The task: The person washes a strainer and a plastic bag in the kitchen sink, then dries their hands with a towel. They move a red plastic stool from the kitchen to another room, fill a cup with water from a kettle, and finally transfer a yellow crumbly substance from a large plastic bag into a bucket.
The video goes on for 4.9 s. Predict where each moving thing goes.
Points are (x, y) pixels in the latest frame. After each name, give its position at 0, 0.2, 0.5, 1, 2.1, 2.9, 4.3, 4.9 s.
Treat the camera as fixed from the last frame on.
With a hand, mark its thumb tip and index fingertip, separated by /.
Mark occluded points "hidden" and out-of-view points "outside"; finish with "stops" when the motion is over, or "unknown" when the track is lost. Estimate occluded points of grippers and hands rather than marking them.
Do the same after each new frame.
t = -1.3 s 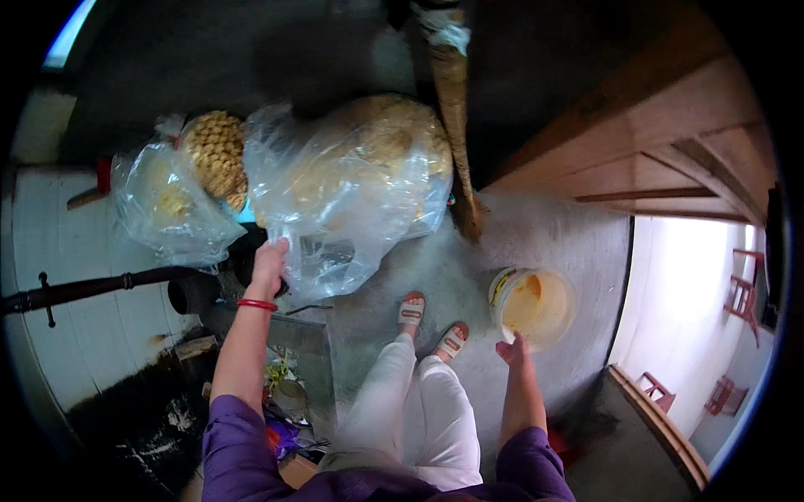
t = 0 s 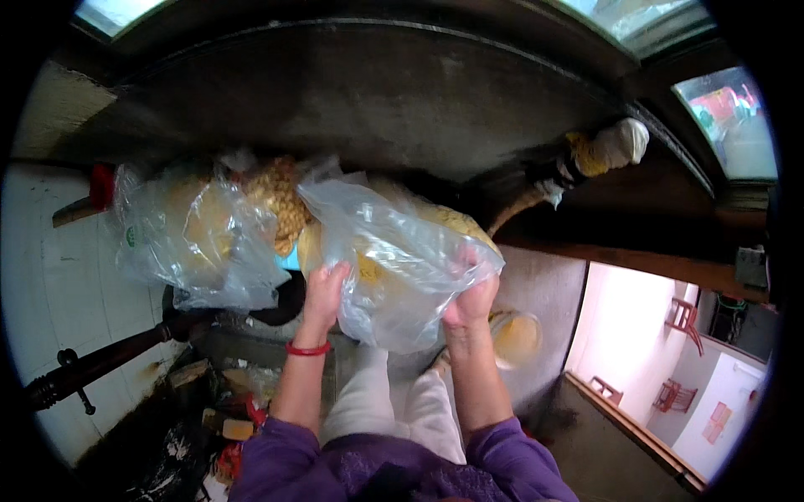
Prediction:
large clear plastic bag of yellow crumbly meal: (392, 261) (377, 284) (392, 316) (427, 372) (417, 352) stops
left hand: (341, 268)/(347, 267) (311, 267)/(318, 263) (323, 350)/(331, 352) (394, 436)/(400, 425) (390, 423)/(379, 409) outside (437, 345)/(436, 345) (418, 370)/(417, 361)
right hand: (467, 253)/(462, 250) (493, 324)/(470, 314) (537, 398)/(516, 406) (553, 417)/(542, 409) (466, 454)/(468, 447) (475, 499)/(474, 498) (431, 361)/(441, 349) (427, 382)/(429, 359)

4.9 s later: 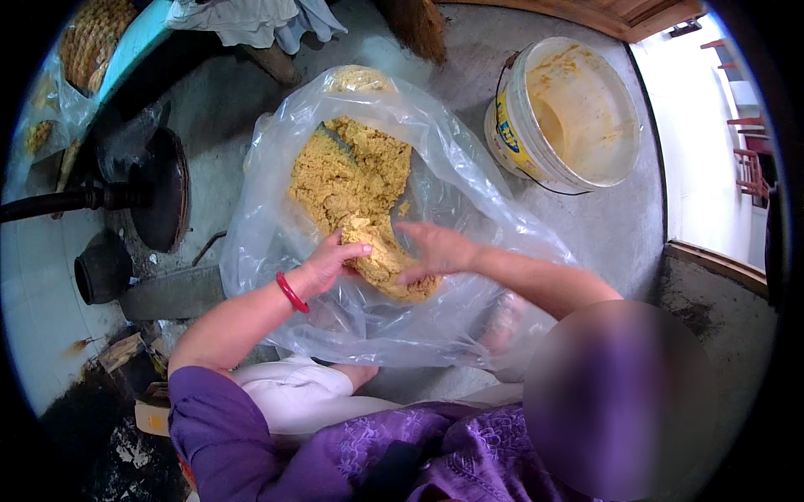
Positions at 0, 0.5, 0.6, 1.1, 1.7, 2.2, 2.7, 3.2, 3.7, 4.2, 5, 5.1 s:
large lump of yellow crumbly meal: (387, 259) (378, 250) (373, 242) (417, 170) (610, 97) (547, 102) (557, 119) (535, 135) (535, 153) hidden hidden hidden
left hand: (368, 248)/(372, 234) (365, 218)/(368, 216) (359, 205)/(363, 208) (314, 167)/(336, 181) (353, 221)/(355, 227) (360, 217)/(365, 219) (366, 218)/(371, 221) (365, 228)/(368, 231) (357, 221)/(358, 227) (338, 301)/(334, 275) (346, 277)/(341, 262) (346, 271)/(341, 259)
right hand: (405, 279)/(400, 225) (401, 286)/(393, 223) (406, 284)/(391, 216) (470, 244)/(456, 117) (634, 115)/(630, 80) (549, 111)/(563, 84) (565, 103)/(574, 96) (526, 122)/(538, 111) (519, 125)/(517, 124) (485, 142)/(471, 143) (388, 229)/(402, 217) (389, 229)/(403, 219)

